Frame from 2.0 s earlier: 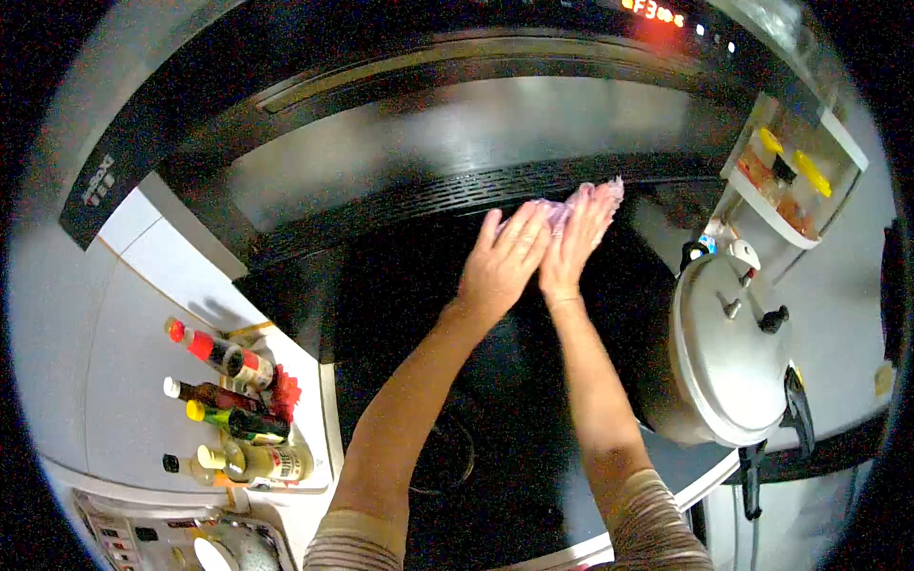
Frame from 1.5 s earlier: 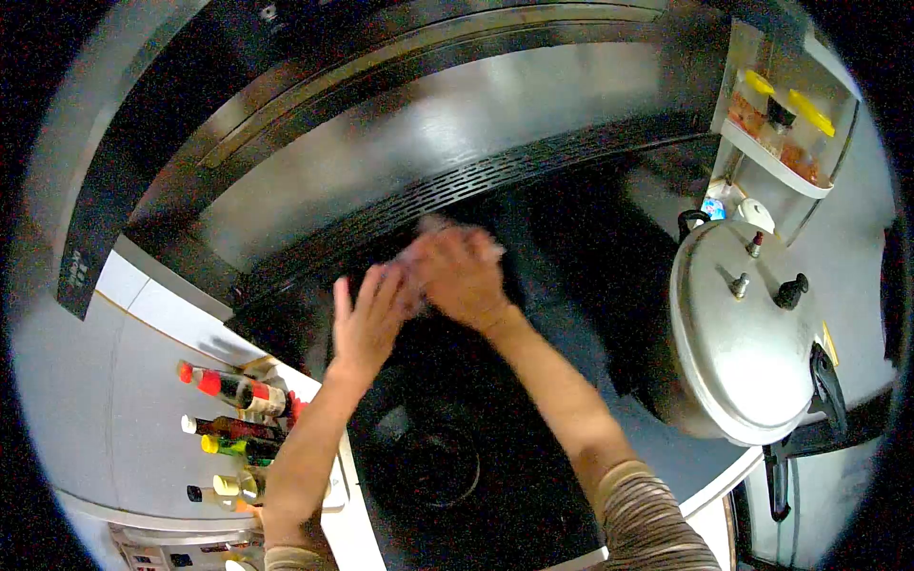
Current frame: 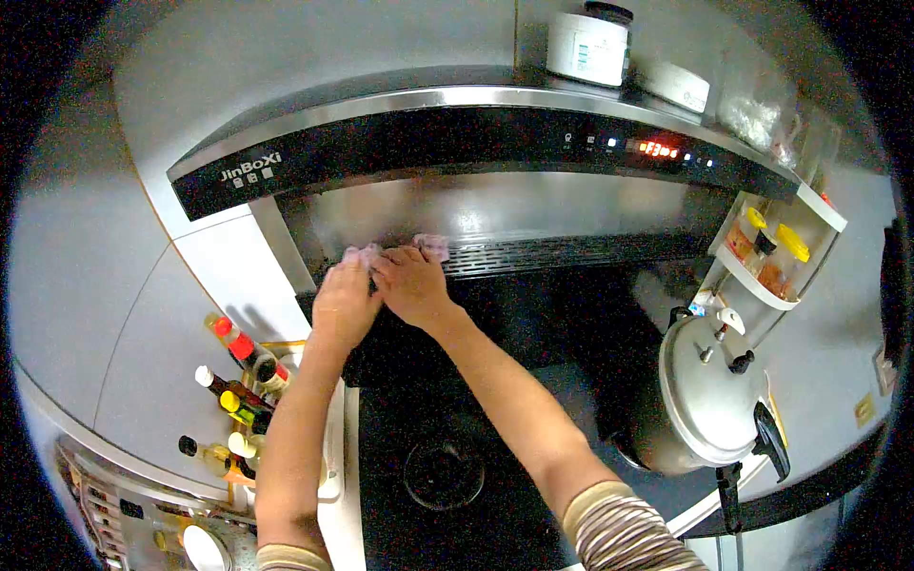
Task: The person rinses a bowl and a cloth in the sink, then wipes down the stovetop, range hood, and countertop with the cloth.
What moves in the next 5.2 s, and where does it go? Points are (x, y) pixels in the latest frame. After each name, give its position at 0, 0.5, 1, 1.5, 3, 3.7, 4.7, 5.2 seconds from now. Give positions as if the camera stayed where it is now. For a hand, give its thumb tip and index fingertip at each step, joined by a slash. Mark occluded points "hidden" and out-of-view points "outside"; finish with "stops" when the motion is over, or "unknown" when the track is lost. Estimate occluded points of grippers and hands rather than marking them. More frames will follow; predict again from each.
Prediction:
pink-purple cleaning cloth: (393, 254) (576, 208) (386, 212) (539, 207) (565, 234) (242, 122) (571, 172) (312, 407)
left hand: (376, 281)/(368, 254) (563, 231)/(564, 206) (380, 244)/(368, 207) (526, 245)/(515, 206) (561, 254)/(543, 234) (253, 165)/(227, 140) (551, 205)/(551, 183) (326, 422)/(311, 410)
right hand: (383, 272)/(383, 257) (600, 224)/(599, 211) (388, 244)/(390, 211) (553, 208)/(582, 187) (593, 253)/(591, 232) (272, 157)/(267, 110) (608, 216)/(586, 188) (321, 401)/(314, 394)

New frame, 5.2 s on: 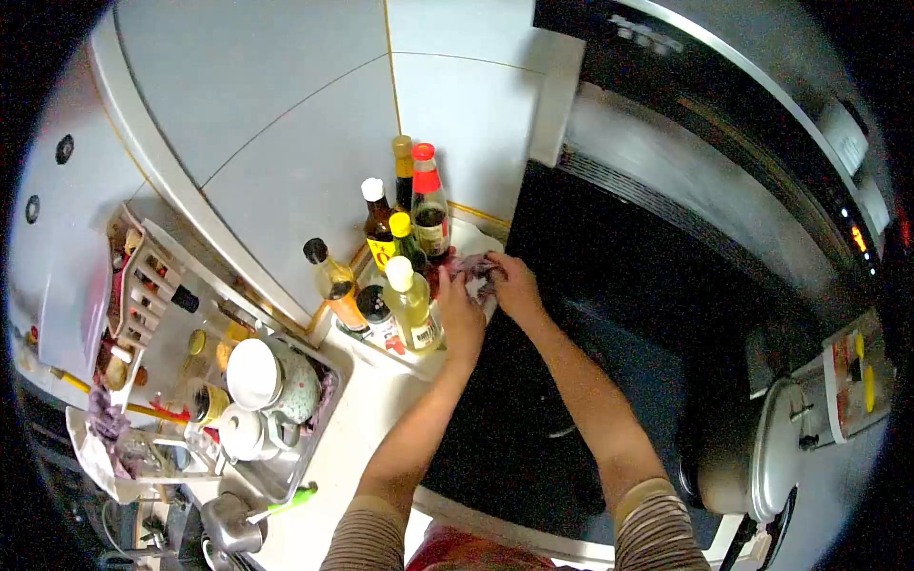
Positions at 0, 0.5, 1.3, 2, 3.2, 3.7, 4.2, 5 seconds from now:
pink-purple cleaning cloth: (473, 271) (460, 247) (458, 286) (461, 249) (519, 314) (512, 288) (460, 385) (440, 394)
left hand: (473, 292)/(464, 274) (479, 278)/(461, 259) (471, 300)/(460, 291) (474, 278)/(466, 257) (505, 330)/(513, 322) (511, 278)/(511, 290) (449, 348)/(461, 373) (433, 416)/(433, 401)
right hand: (493, 269)/(488, 258) (466, 262)/(465, 246) (468, 294)/(464, 294) (466, 258)/(471, 251) (533, 314)/(533, 318) (511, 300)/(507, 292) (457, 373)/(460, 360) (438, 433)/(442, 407)

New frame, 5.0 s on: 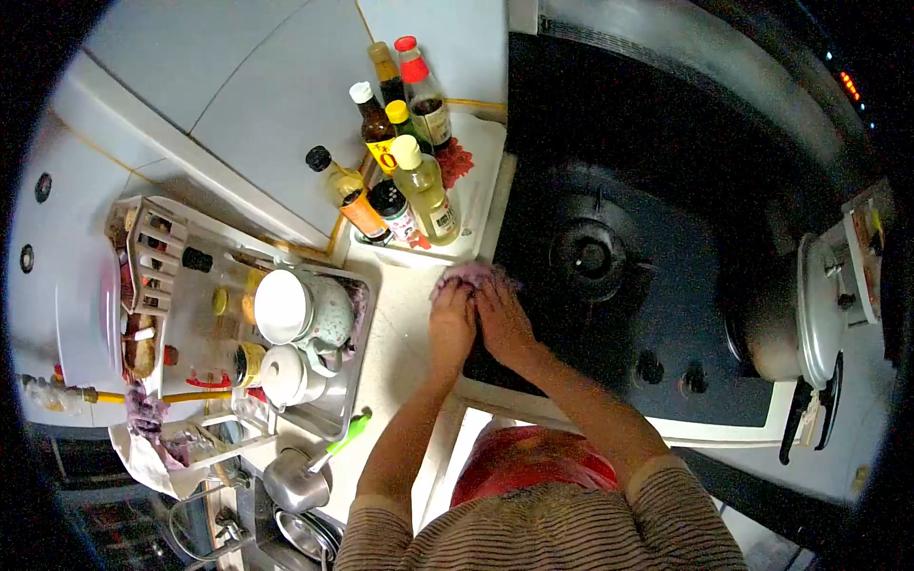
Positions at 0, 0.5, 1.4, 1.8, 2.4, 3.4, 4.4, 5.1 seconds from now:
pink-purple cleaning cloth: (474, 276) (487, 312) (632, 351) (685, 297) (692, 308) (683, 164) (621, 188) (769, 158)
left hand: (472, 300)/(468, 286) (476, 335)/(477, 329) (624, 389)/(624, 361) (661, 321)/(672, 301) (685, 317)/(690, 310) (654, 168)/(661, 163) (597, 183)/(591, 174) (759, 165)/(763, 155)
right hand: (481, 317)/(479, 289) (495, 343)/(490, 329) (621, 374)/(619, 354) (681, 314)/(677, 296) (696, 313)/(695, 303) (686, 192)/(684, 167) (637, 212)/(620, 196) (753, 173)/(774, 165)

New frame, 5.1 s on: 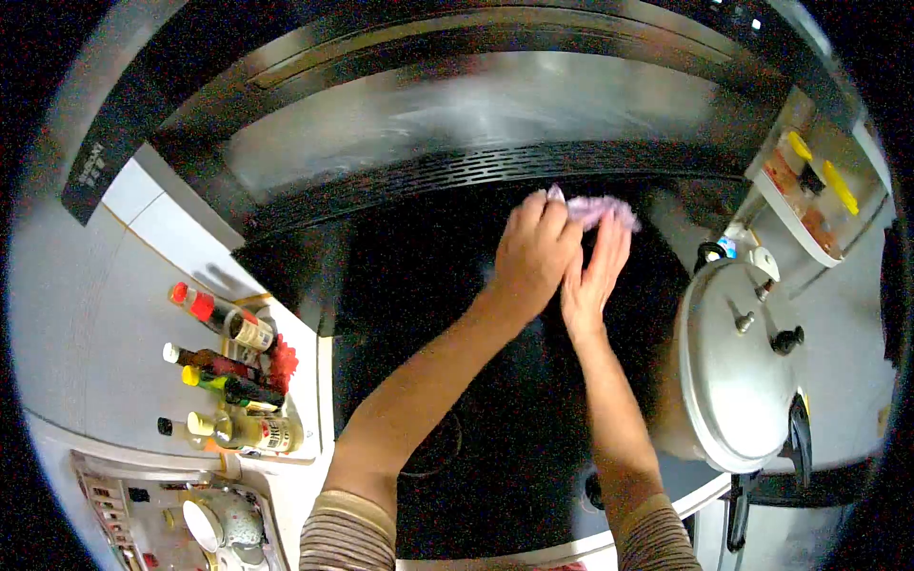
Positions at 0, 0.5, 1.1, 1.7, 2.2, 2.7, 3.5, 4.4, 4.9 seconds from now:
pink-purple cleaning cloth: (593, 211) (450, 324) outside hidden hidden hidden hidden outside outside
left hand: (573, 240)/(577, 218) (420, 328)/(424, 315) outside unknown
right hand: (578, 244)/(608, 212) (483, 327)/(476, 313) outside unknown

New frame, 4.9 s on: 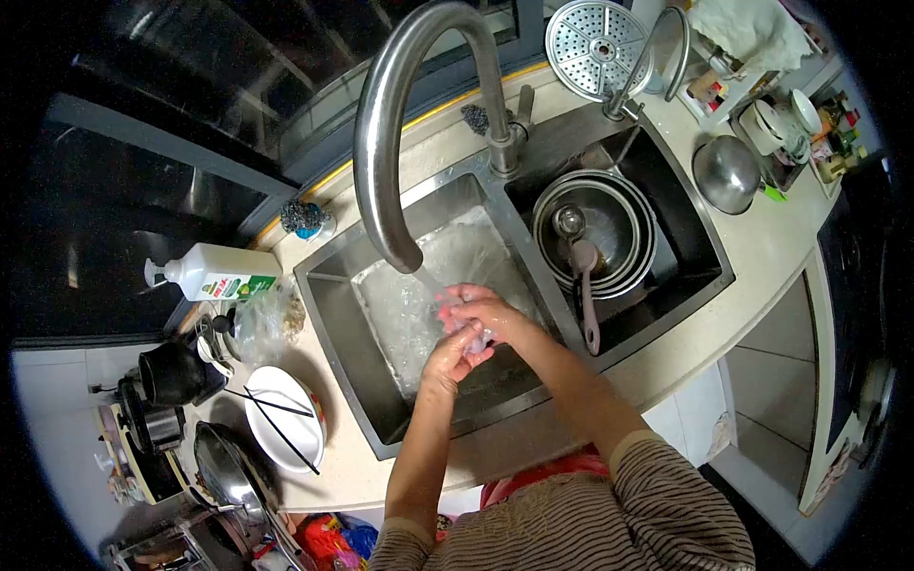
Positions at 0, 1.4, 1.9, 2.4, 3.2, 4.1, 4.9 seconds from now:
pink-purple cleaning cloth: (476, 335) (484, 328) (476, 321) (492, 322) (475, 316) (481, 315) (484, 307)
left hand: (476, 322)/(479, 317) (460, 298)/(459, 307) (463, 308)/(471, 294) (503, 328)/(496, 327) (461, 305)/(460, 302) (458, 321)/(454, 323) (467, 320)/(464, 322)
right hand: (454, 311)/(442, 297) (467, 295)/(467, 301) (466, 292)/(456, 279) (475, 299)/(465, 294) (471, 297)/(478, 298) stops

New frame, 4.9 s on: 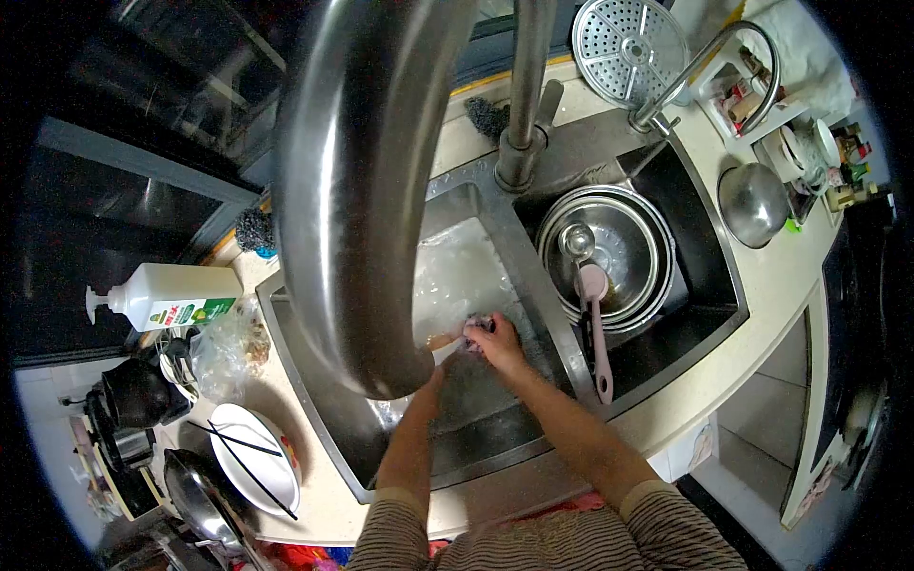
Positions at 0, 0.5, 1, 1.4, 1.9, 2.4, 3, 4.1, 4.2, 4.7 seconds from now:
pink-purple cleaning cloth: (473, 333) (483, 325) (468, 318) (458, 313) (469, 305) (462, 304) (477, 342) (477, 415) (475, 399) (496, 378)
left hand: (452, 341)/(448, 343) (455, 341)/(450, 340) (449, 329)/(443, 328) (454, 344)/(449, 344) (447, 331)/(449, 337) (443, 323)/(441, 324) (478, 322)/(480, 321) (492, 397)/(487, 377) (500, 395)/(494, 380) (506, 387)/(496, 387)
right hand: (466, 329)/(474, 322) (471, 325)/(483, 315) (535, 168)/(563, 136) (545, 88)/(546, 75) (544, 97)/(546, 95) (536, 107)/(539, 97) (489, 277)/(493, 243) (450, 383)/(434, 372) (456, 372)/(442, 364) (487, 341)/(482, 347)

